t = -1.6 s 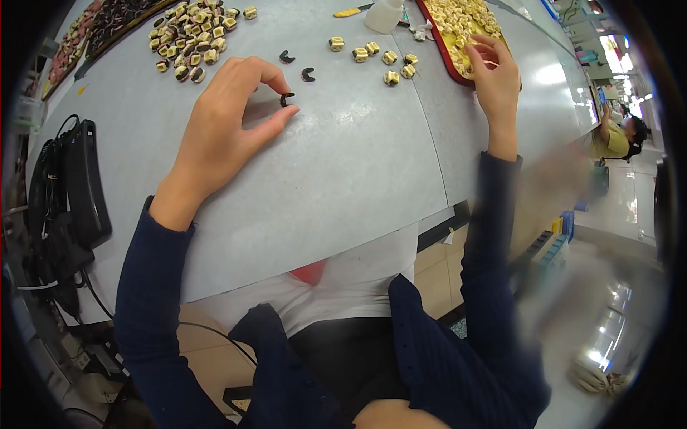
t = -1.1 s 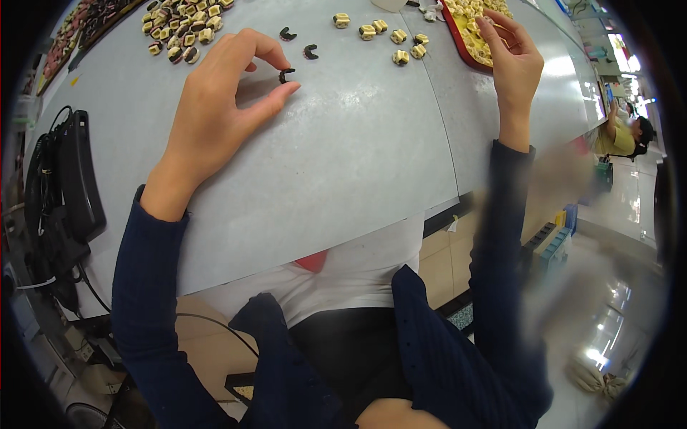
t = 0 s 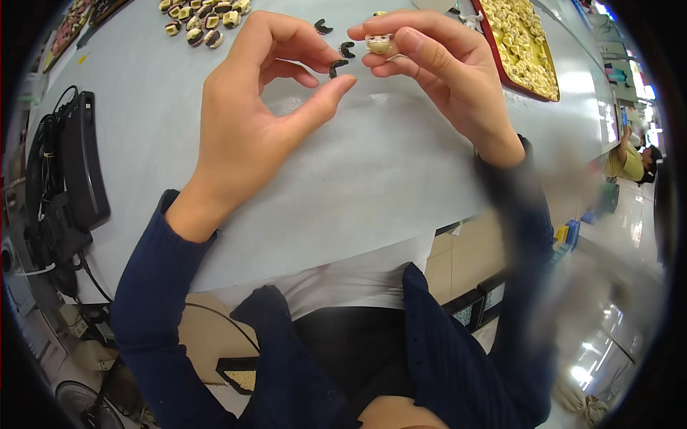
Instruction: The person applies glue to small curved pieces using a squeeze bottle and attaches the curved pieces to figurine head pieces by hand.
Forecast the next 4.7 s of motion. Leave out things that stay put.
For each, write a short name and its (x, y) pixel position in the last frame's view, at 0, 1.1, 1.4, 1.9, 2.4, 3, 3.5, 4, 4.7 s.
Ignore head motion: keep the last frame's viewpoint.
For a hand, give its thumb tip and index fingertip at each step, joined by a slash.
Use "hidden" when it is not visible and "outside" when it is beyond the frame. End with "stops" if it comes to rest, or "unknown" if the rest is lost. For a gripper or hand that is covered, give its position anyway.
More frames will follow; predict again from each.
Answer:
black curved piece: (337, 68) (353, 74) (357, 72) (356, 78) (461, 3) hidden hidden hidden hidden
cream figurine head: (379, 44) (372, 73) (373, 72) (370, 79) (468, 7) (463, 11) (457, 28) (447, 31) (433, 38)
left hand: (331, 88)/(314, 47) (344, 94)/(333, 52) (348, 93)/(337, 59) (355, 102)/(337, 66) (322, 49)/(316, 32) (300, 53)/(290, 34) (304, 54)/(299, 35) (304, 58)/(300, 36) (309, 64)/(303, 42)
right hand: (390, 57)/(372, 32) (385, 77)/(363, 60) (385, 77)/(366, 62) (389, 81)/(368, 66) (471, 15)/outside (469, 13)/(455, 2) (451, 31)/(445, 24) (438, 40)/(437, 20) (424, 48)/(424, 27)

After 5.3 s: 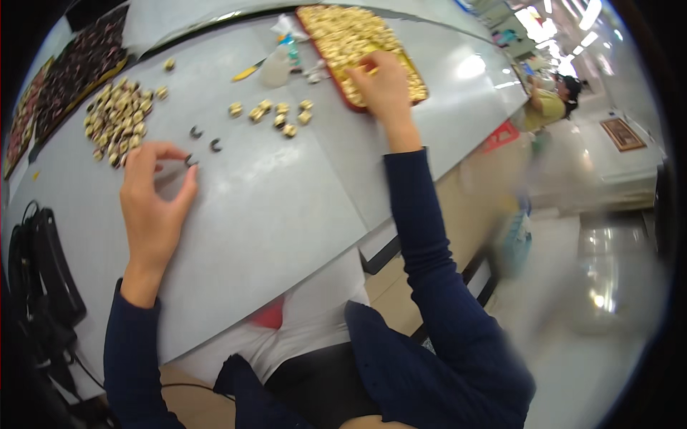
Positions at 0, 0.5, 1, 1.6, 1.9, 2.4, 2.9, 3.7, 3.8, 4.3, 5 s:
black curved piece: (190, 161) (200, 166) (216, 177) (238, 203) (240, 204) (247, 203) (259, 200) (257, 198) hidden hidden hidden
cream figurine head: hidden hidden (351, 60) (264, 183) (262, 191) (259, 200) (266, 198) (266, 199) (278, 184) (348, 133) (354, 128)
left hand: (187, 172)/(178, 156) (197, 177)/(186, 164) (213, 190)/(201, 173) (232, 215)/(216, 201) (238, 214)/(220, 201) (243, 214)/(223, 200) (251, 211)/(236, 197) (244, 213)/(232, 205) (232, 203)/(224, 189) (209, 191)/(215, 183) (203, 190)/(209, 182)
right hand: (348, 70)/(365, 67) (350, 64)/(358, 55) (362, 68)/(358, 55) (271, 190)/(266, 173) (269, 197)/(262, 181) (268, 203)/(260, 187) (279, 195)/(271, 181) (265, 208)/(249, 178) (278, 193)/(263, 168) (347, 138)/(338, 113) (349, 128)/(343, 125)

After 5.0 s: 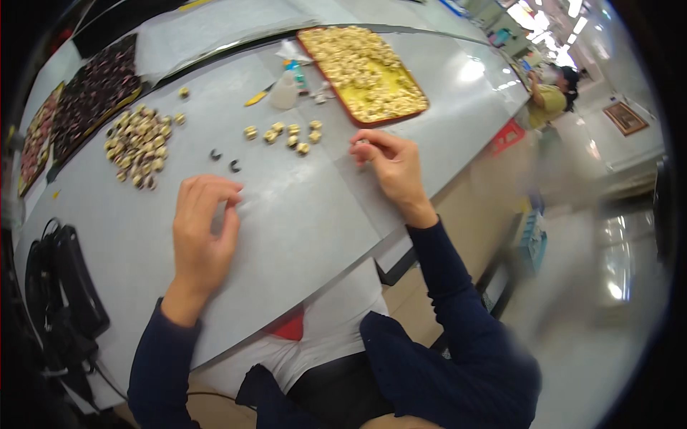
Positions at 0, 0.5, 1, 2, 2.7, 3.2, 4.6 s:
black curved piece: (234, 165) (234, 165) (237, 168) (269, 195) (274, 196) hidden hidden
cream figurine head: (361, 144) (339, 156) (322, 147) stops
cream figurine head: hidden hidden hidden (331, 159) (282, 194) (360, 147) (332, 143)
left hand: (224, 208)/(230, 200) (241, 180)/(229, 161) (242, 178)/(235, 157) (275, 207)/(258, 187) (278, 205)/(266, 190) (230, 167)/(217, 153) (224, 167)/(214, 153)
right hand: (357, 144)/(350, 141) (340, 161)/(337, 146) (366, 93)/(374, 85) (332, 162)/(331, 147) (294, 188)/(284, 178) (361, 147)/(355, 137) (361, 97)/(371, 92)

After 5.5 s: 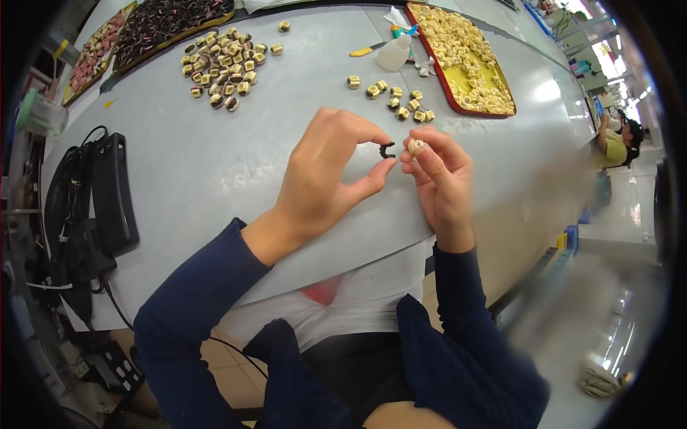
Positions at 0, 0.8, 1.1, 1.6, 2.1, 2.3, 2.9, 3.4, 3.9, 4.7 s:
cream figurine head: (415, 147) (393, 154) (368, 151) (370, 136) hidden hidden hidden hidden hidden hidden
bunch of assembled figurine heads: (392, 97) (392, 97) (392, 97) (392, 97) (392, 97) (392, 97) (392, 97) (377, 93) (247, 74) (267, 89)
left hand: (378, 158)/(377, 135) (378, 166)/(382, 141) (338, 129)/(345, 119) (313, 106)/(314, 103) (312, 103)/(311, 99) (312, 98)/(311, 95) (304, 100)/(307, 102) (294, 105)/(298, 111) (270, 104)/(276, 108) outside
right hand: (418, 150)/(407, 130) (397, 154)/(382, 133) (368, 158)/(364, 132) (352, 147)/(357, 125) (357, 137)/(354, 126) (361, 139)/(360, 132) (371, 158)/(370, 145) (370, 135)/(392, 90) (246, 97)/(259, 51) (304, 50)/(312, 35)

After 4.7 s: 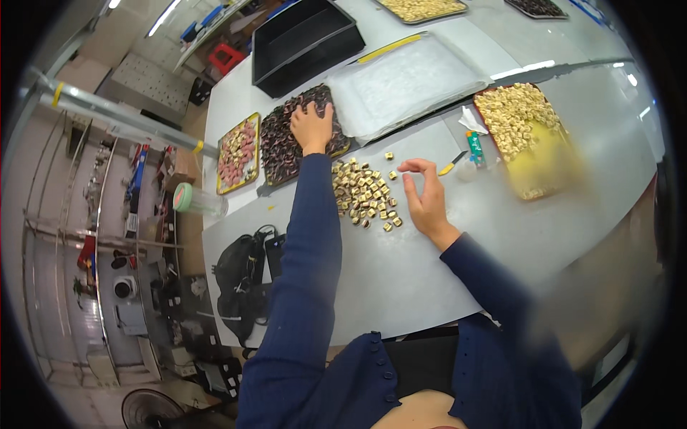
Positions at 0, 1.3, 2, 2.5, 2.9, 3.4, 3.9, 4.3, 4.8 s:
handful of black curved pieces: hidden hidden (283, 146) (334, 253) (327, 264) stops
left hand: (329, 106)/(311, 101) (318, 98)/(311, 102) (293, 130)/(298, 148) (341, 246)/(335, 247) (331, 260)/(328, 256) (321, 266)/(319, 257) (307, 274)/(299, 268) (317, 290)/(310, 286) (310, 295)/(307, 291)
right hand: (406, 176)/(409, 163) (401, 180)/(397, 177) (398, 179)/(395, 177) (401, 173)/(397, 172) (404, 173)/(400, 171) (405, 166)/(400, 164) (404, 168)/(399, 166) (405, 166)/(399, 164) (398, 180)/(393, 177)

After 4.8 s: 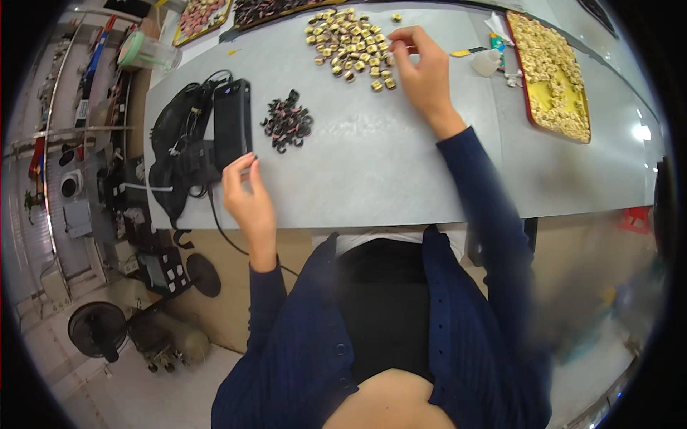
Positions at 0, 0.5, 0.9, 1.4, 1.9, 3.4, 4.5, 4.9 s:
black curved piece: (254, 157) (372, 94) (397, 93) (405, 101) (407, 97) hidden hidden hidden
glue squeeze bottle with blue nozzle: (487, 62) (487, 62) (479, 42) (442, 53) (467, 50) (430, 63) stops
left hand: (256, 163)/(254, 158) (357, 93)/(372, 94) (382, 87)/(405, 87) (391, 94)/(410, 94) (399, 102)/(411, 93) (387, 92)/(387, 86) (394, 88)/(396, 81) (414, 129)/(415, 125)
right hand: (402, 42)/(395, 37) (497, 63)/(519, 52) (472, 43)/(476, 26) (443, 46)/(437, 34) (487, 48)/(458, 31) (360, 154)/(371, 139) (426, 175)/(424, 159) (479, 80)/(492, 68)

